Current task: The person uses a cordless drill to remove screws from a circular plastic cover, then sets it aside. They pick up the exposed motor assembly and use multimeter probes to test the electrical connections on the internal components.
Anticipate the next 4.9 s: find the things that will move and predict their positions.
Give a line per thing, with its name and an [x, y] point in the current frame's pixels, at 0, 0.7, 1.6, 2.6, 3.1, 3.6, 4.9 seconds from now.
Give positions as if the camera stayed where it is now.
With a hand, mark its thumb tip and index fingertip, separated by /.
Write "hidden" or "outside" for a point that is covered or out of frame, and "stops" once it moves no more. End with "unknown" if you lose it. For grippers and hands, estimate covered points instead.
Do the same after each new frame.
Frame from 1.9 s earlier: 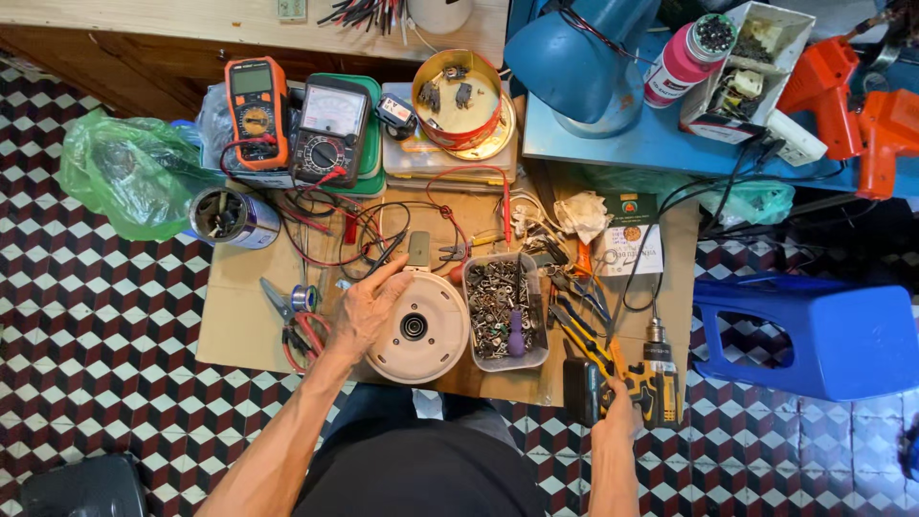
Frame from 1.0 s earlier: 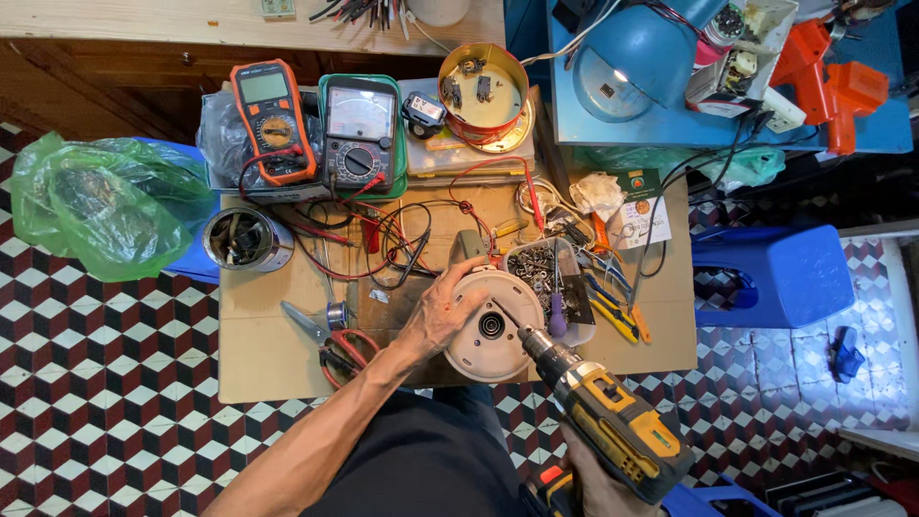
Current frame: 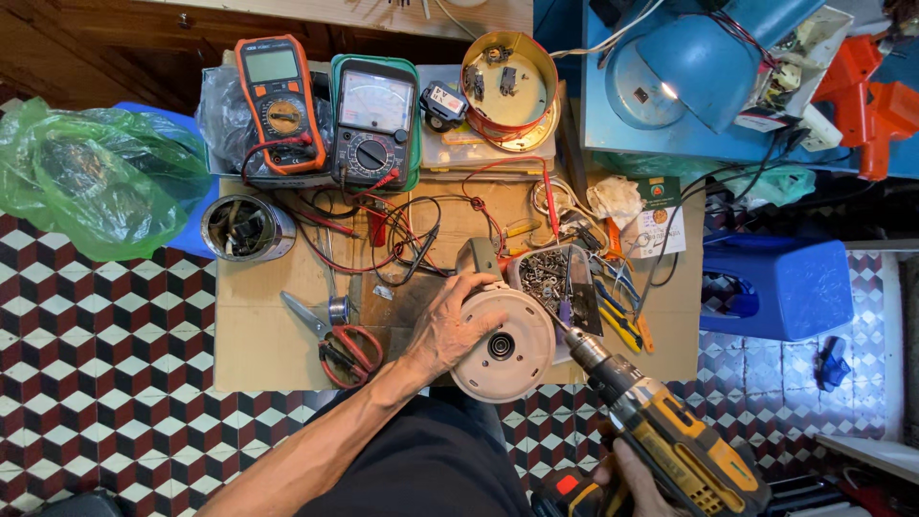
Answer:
yellow and black cordless drill: [672, 442] [666, 391] [635, 345] [616, 359] [641, 372] [686, 455] [628, 509]
beige electric kettle: [495, 333] [486, 330] [452, 312] [443, 326] [480, 337] [520, 361] [508, 369]
round beige plastic cover: [501, 345] [491, 347] [412, 330] [396, 344] [446, 355] [521, 376] [509, 383]
left hand: [501, 319]/[490, 280] [494, 313]/[483, 284] [410, 279]/[409, 268] [398, 292]/[396, 283] [458, 326]/[445, 290] [524, 358]/[519, 309] [509, 378]/[513, 320]
right hand: [611, 440]/[622, 412] [634, 407]/[634, 381] [610, 352]/[614, 336] [586, 365]/[587, 350] [611, 375]/[616, 354] [649, 453]/[646, 436] outside/[584, 506]

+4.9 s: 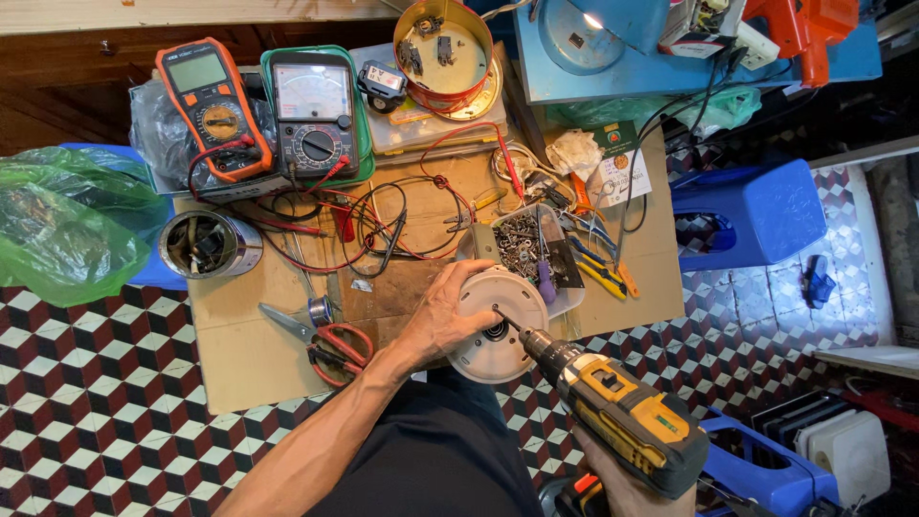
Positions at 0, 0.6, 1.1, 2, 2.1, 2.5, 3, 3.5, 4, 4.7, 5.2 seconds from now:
yellow and black cordless drill: [620, 416] [604, 403] [585, 326] [597, 351] [599, 354] [599, 364] [608, 355] [639, 363] [639, 433] [587, 447] [610, 415]
left hand: [493, 319]/[489, 264] [503, 311]/[492, 258] [498, 313]/[488, 257] [493, 318]/[485, 257] [495, 321]/[496, 275] [495, 316]/[495, 296] [492, 305]/[489, 292] [459, 62]/[455, 67] [495, 334]/[499, 291] [503, 373]/[511, 319] [508, 362]/[508, 314]
right hand: [581, 450]/[578, 421] [600, 450]/[603, 389] [573, 377]/[555, 321] [553, 371]/[543, 322] [561, 379]/[552, 332] [601, 417]/[593, 369] [590, 375]/[598, 332] [605, 379]/[617, 338] [602, 462]/[619, 417] [601, 491]/[600, 405] [594, 461]/[602, 385]

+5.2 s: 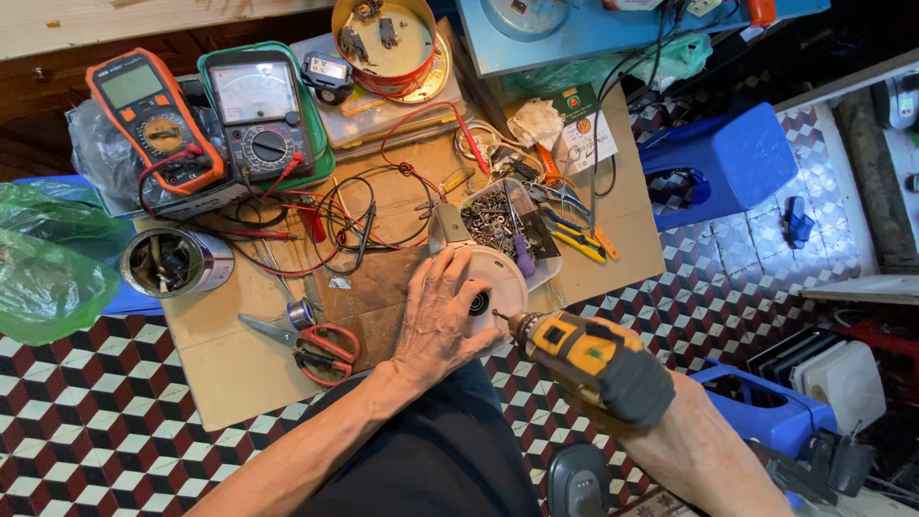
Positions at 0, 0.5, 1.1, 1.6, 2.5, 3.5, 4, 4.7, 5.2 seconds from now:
yellow and black cordless drill: [592, 366] [591, 363] [597, 369] [651, 321] [599, 379] [557, 358] [565, 363] [596, 366] [686, 271]
beige electric kettle: [471, 290] [473, 290] [470, 287] [471, 282] [471, 284] [469, 284] [473, 287] [470, 289] [472, 267]
round beige plastic cover: [475, 302] [477, 302] [474, 299] [477, 294] [476, 293] [473, 294] [475, 297] [474, 301] [477, 279]
left hand: [491, 332]/[483, 284] [496, 327]/[486, 294] [495, 325]/[494, 308] [493, 267]/[488, 260] [469, 343]/[454, 269] [466, 345]/[450, 273] [463, 332]/[455, 307] [459, 324]/[448, 313] [412, 56]/[403, 62]
right hand: [581, 412]/[581, 339] [583, 406]/[585, 355] [584, 417]/[581, 359] [573, 370]/[573, 318] [560, 409]/[562, 356] [562, 386]/[522, 345] [561, 398]/[541, 320] [574, 414]/[573, 356] [679, 232]/[658, 231]

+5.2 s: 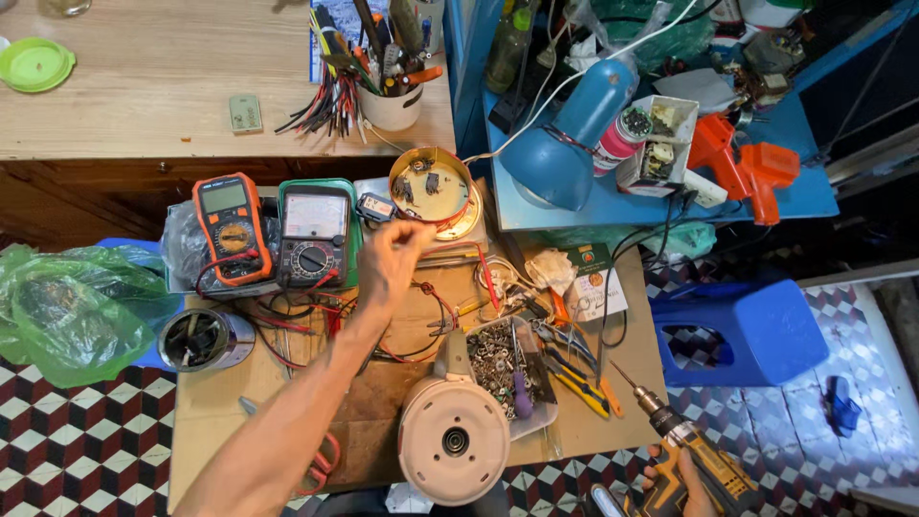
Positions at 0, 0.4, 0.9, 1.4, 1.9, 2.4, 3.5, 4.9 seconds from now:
yellow and black cordless drill: [689, 460] [657, 393] [633, 380] [639, 389] stops
beige electric kettle: [454, 427] [454, 427] [454, 427] [447, 407] [446, 419] [434, 427] [441, 424] [448, 436]
round beige plastic cover: [455, 441] [455, 441] [455, 441] [453, 417] [345, 421] [335, 413] [270, 380] [270, 380]
left hand: [432, 228]/[425, 229] [437, 282]/[416, 264] [502, 459]/[432, 374] [513, 437]/[447, 361] [301, 438]/[342, 380] [272, 436]/[331, 376] [252, 430]/[228, 438] [448, 416]/[445, 401]
right hand: [675, 420]/[656, 411] [666, 351]/[644, 349] [601, 365]/[605, 354] [488, 364]/[464, 362] [474, 392]/[465, 361] [393, 404]/[383, 383] [499, 372]/[497, 364] [465, 415]/[472, 403]

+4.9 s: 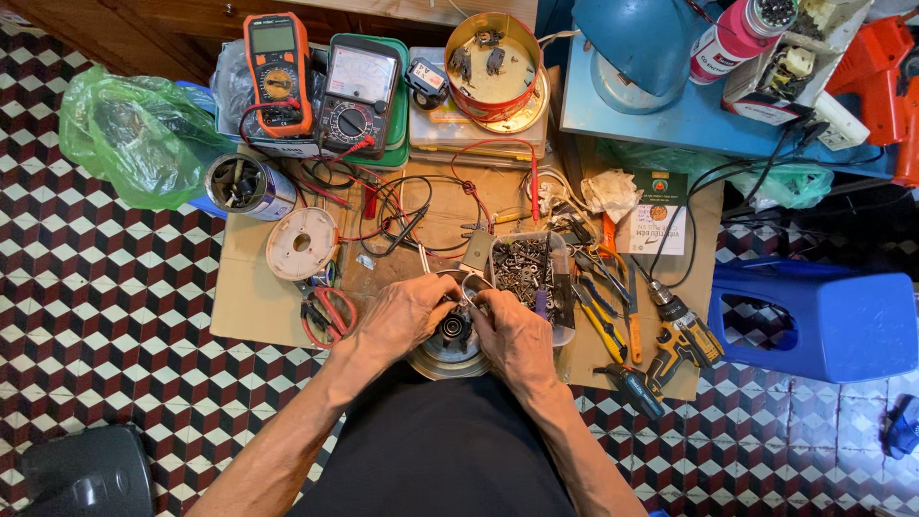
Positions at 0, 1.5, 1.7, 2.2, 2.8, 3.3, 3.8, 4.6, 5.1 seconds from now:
left hand: [455, 307]/[455, 291] [456, 285]/[457, 281] [456, 284]/[457, 279] [457, 285]/[461, 284] [457, 282]/[456, 281] [460, 283]/[462, 275] [461, 279]/[463, 273] [463, 280]/[465, 279] [466, 280]/[465, 281]
right hand: [473, 310]/[482, 300] [474, 294]/[474, 287] [467, 305]/[470, 289] [472, 302]/[477, 298] [469, 297]/[475, 290] stops

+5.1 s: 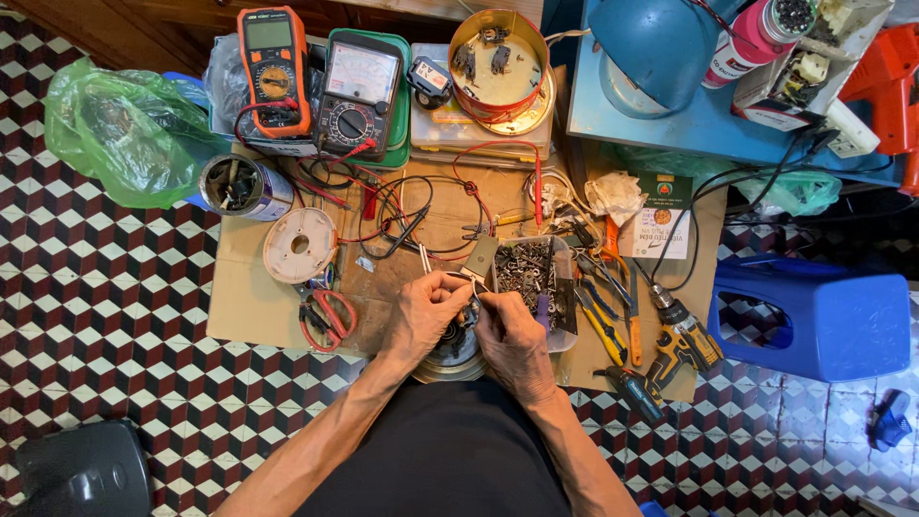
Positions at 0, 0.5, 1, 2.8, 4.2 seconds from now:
left hand: [469, 289]/[468, 289] [466, 283]/[469, 287] [467, 286]/[470, 287] [442, 301]/[440, 286] [368, 330]/[364, 323]

